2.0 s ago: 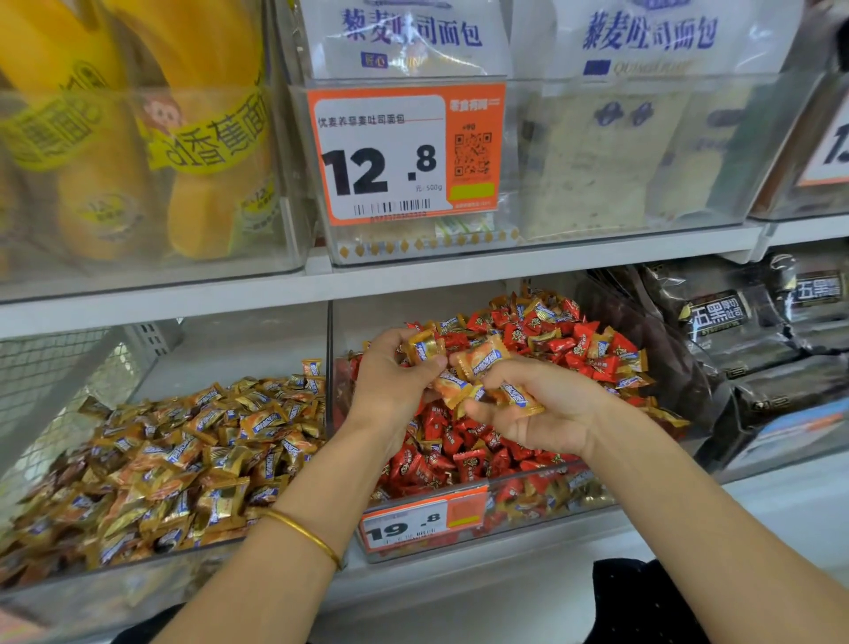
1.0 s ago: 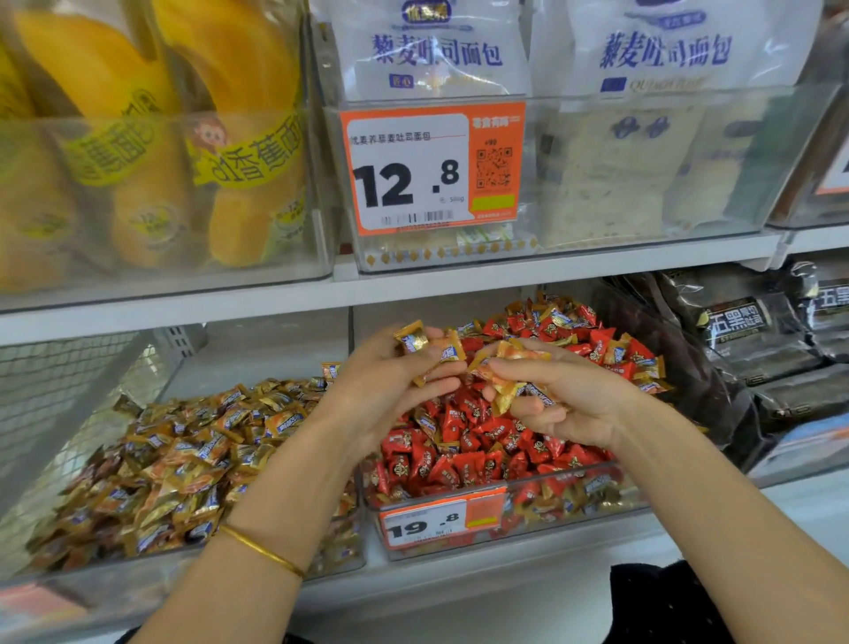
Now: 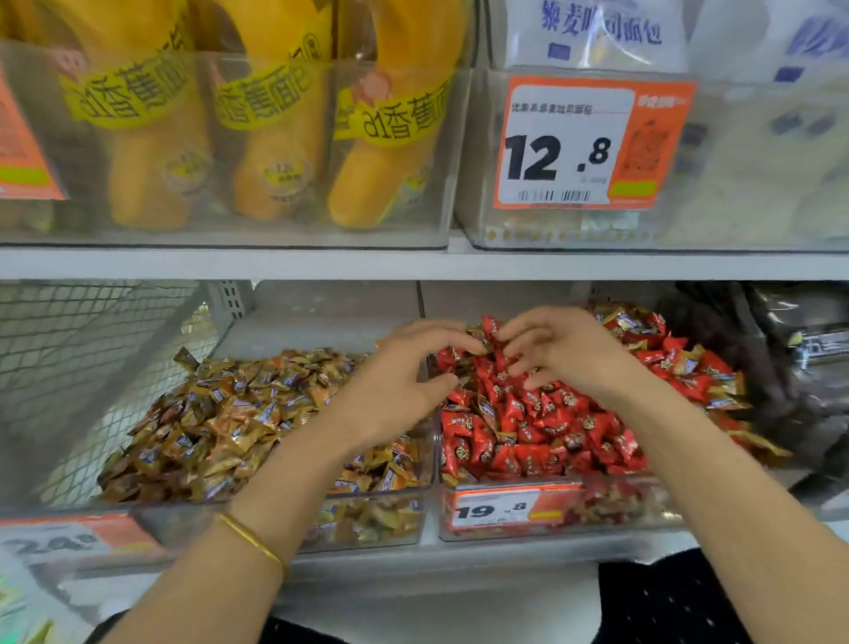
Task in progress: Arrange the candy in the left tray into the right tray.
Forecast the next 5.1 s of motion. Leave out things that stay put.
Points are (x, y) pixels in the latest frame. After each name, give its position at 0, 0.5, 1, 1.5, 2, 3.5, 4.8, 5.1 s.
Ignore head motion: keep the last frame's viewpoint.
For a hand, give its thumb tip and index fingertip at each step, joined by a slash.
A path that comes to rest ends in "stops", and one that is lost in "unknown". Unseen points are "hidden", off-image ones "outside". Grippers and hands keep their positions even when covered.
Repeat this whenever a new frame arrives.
handful of gold-wrapped candies: hidden hidden hidden hidden (489, 372) (623, 372) hidden (675, 347)
left hand: (456, 372)/(489, 345) (457, 359)/(492, 336) (463, 364)/(492, 339) (462, 362)/(492, 339) (466, 363)/(492, 340) (495, 413)/(485, 392) (577, 304)/(594, 329) (578, 339)/(579, 344)
right hand: (526, 357)/(497, 346) (484, 423)/(463, 377) (483, 385)/(444, 380) (477, 419)/(439, 377) (474, 381)/(465, 365) (587, 343)/(581, 354) (634, 396)/(594, 384) (636, 344)/(632, 349)

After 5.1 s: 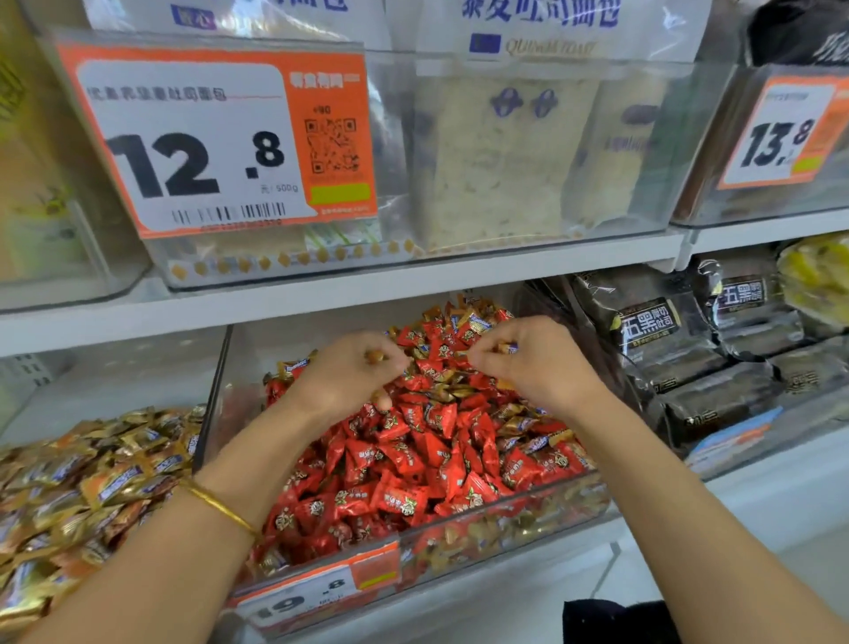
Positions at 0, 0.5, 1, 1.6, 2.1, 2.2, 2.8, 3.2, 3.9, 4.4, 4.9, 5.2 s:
handful of gold-wrapped candies: (504, 349) hidden hidden (508, 351) (495, 347) (479, 323) (471, 351) (215, 437) hidden hidden hidden hidden
handful of gold-wrapped candies: (377, 356) (386, 350) (395, 345) (405, 342) (413, 341) (406, 340) (387, 340) (126, 430) hidden hidden hidden hidden
left hand: (409, 356)/(412, 361) (403, 354)/(409, 369) (425, 340)/(425, 347) (442, 389)/(454, 368) (413, 323)/(408, 328) (405, 325)/(403, 333) (382, 323)/(385, 333) (132, 418)/(123, 423) (289, 367)/(314, 346) (540, 459)/(542, 394) (500, 423)/(499, 393) (466, 398)/(460, 377)
right hand: (467, 352)/(464, 358) (453, 385)/(442, 354) (472, 377)/(468, 388) (499, 337)/(497, 333) (472, 316)/(482, 319) (469, 328)/(463, 312) (438, 330)/(436, 335) (154, 426)/(152, 432) (450, 384)/(412, 381) (579, 397)/(545, 363) (526, 421)/(497, 360) (494, 380)/(486, 379)

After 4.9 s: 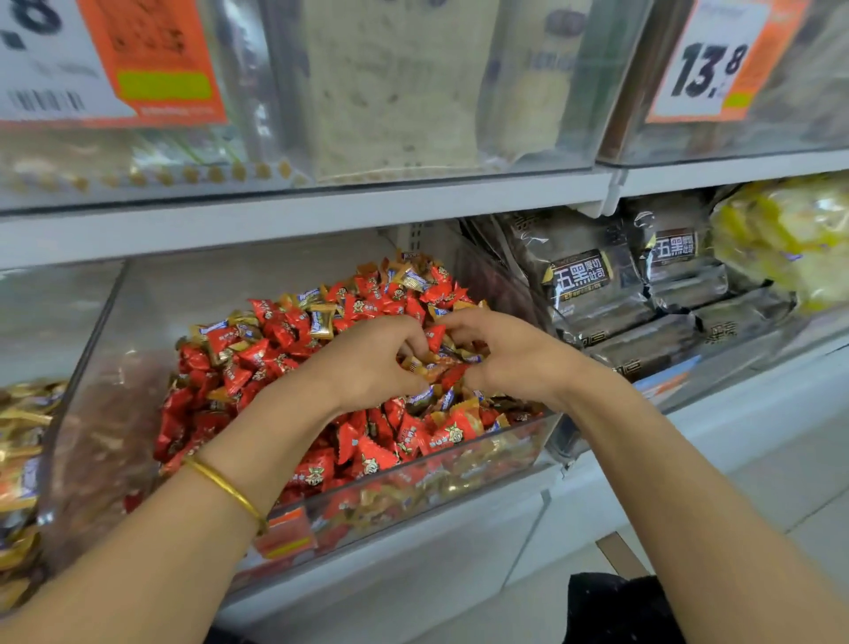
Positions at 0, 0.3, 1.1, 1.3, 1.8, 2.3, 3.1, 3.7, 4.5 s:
handful of gold-wrapped candies: hidden (396, 359) (357, 318) (402, 329) (391, 362) (390, 315) hidden hidden (331, 325)
handful of gold-wrapped candies: hidden hidden (454, 298) (474, 327) (440, 345) (462, 322) (486, 344) (468, 322) (417, 315)
left hand: (430, 381)/(430, 350) (395, 356)/(390, 335) (373, 294)/(369, 290) (400, 317)/(435, 314) (406, 369)/(410, 342) (385, 293)/(389, 300) (417, 379)/(427, 379) (460, 377)/(465, 353) (344, 305)/(351, 316)
right hand: (456, 378)/(431, 317) (422, 336)/(416, 336) (433, 313)/(431, 287) (457, 312)/(459, 300) (412, 356)/(427, 343) (461, 321)/(457, 332) (508, 319)/(491, 324) (459, 343)/(493, 345) (389, 300)/(385, 300)

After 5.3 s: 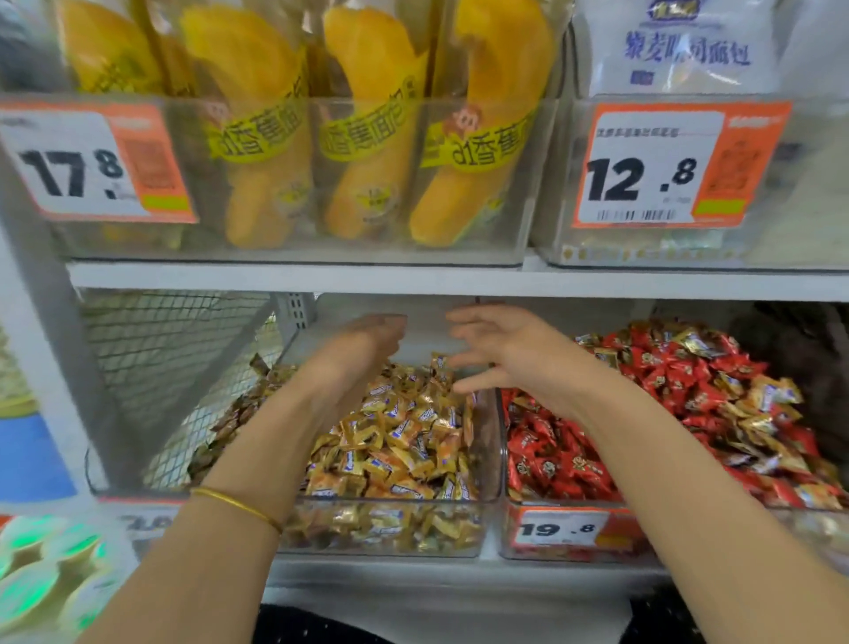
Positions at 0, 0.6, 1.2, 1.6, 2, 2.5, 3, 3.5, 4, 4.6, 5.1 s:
handful of gold-wrapped candies: hidden hidden hidden (700, 428) (699, 424) (697, 420) (695, 415) (716, 378) (708, 389) hidden hidden
handful of gold-wrapped candies: hidden hidden hidden (761, 457) (778, 432) (796, 406) (797, 411) (797, 415) hidden hidden (794, 405)
left hand: (403, 323)/(411, 317) (759, 436)/(769, 415) (738, 484)/(725, 453) (716, 451)/(724, 432) (711, 466)/(720, 469) (710, 468)/(717, 468) (708, 412)/(716, 405) (714, 362)/(732, 346) (726, 393)/(748, 393) (703, 422)/(706, 417) (710, 418)/(745, 415)
right hand: (458, 332)/(443, 318) outside/(821, 410) (765, 498)/(731, 445) (763, 476)/(746, 437) (783, 413)/(755, 391) (785, 405)/(773, 381) (721, 447)/(744, 455) (786, 410)/(784, 401) (737, 445)/(730, 433) (744, 419)/(748, 426) (814, 396)/(808, 398)

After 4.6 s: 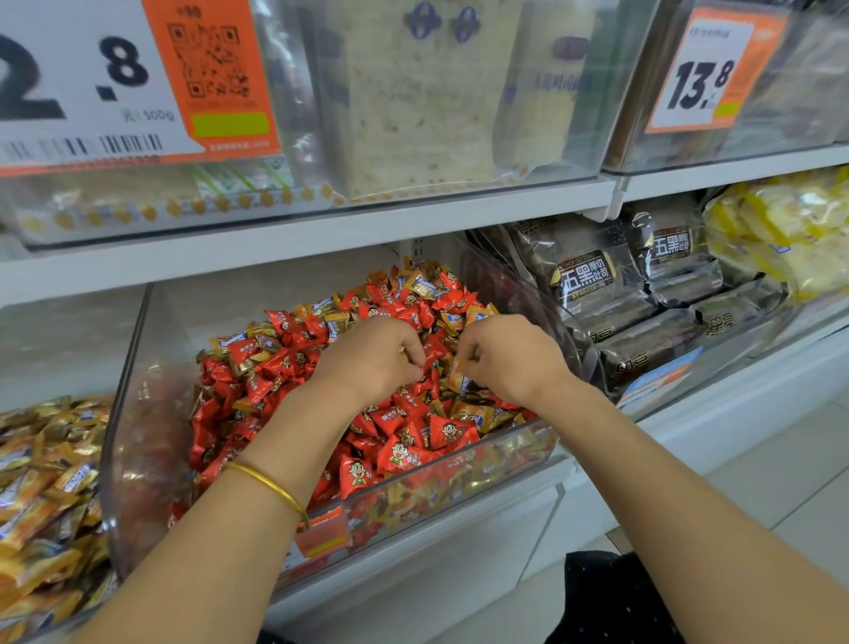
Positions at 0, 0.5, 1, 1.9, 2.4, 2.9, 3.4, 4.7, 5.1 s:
handful of gold-wrapped candies: hidden hidden hidden hidden hidden hidden hidden (450, 325) (485, 315)
left hand: (423, 369)/(426, 363) (435, 361)/(463, 348) (431, 323)/(429, 327) outside (185, 336)/(209, 317) (432, 340)/(436, 300) (415, 347)/(398, 336) (428, 355)/(428, 339) (436, 334)/(427, 335)
right hand: (457, 355)/(462, 361) (494, 321)/(492, 324) (498, 308)/(495, 310) outside (352, 344)/(302, 339) (481, 323)/(469, 300) (449, 349)/(448, 301) (446, 325)/(445, 322) (464, 280)/(465, 304)

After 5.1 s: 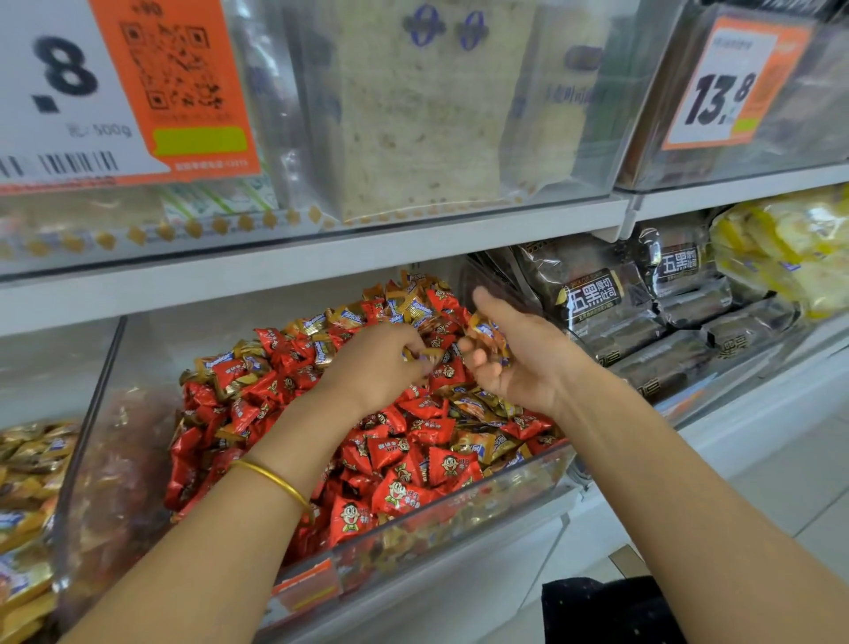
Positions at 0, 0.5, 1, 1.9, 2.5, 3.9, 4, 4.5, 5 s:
handful of gold-wrapped candies: (422, 355) (417, 342) (443, 362) (488, 396) (418, 332) (367, 325) (343, 331) (126, 408) (213, 370)
handful of gold-wrapped candies: (487, 337) (470, 383) (545, 336) (531, 336) (490, 363) (457, 341) (449, 339) (297, 367) (338, 381)
left hand: (435, 356)/(425, 357) (439, 322)/(437, 323) (490, 406)/(505, 368) (490, 383)/(503, 365) (410, 326)/(407, 317) (357, 322)/(346, 308) (334, 333)/(334, 324) (131, 406)/(123, 411) (196, 362)/(202, 344)
right hand: (464, 300)/(466, 325) (457, 396)/(454, 379) (544, 309)/(519, 308) (525, 311)/(504, 309) (467, 378)/(457, 371) (452, 336)/(448, 313) (441, 331)/(437, 306) (285, 360)/(281, 333) (325, 385)/(306, 359)

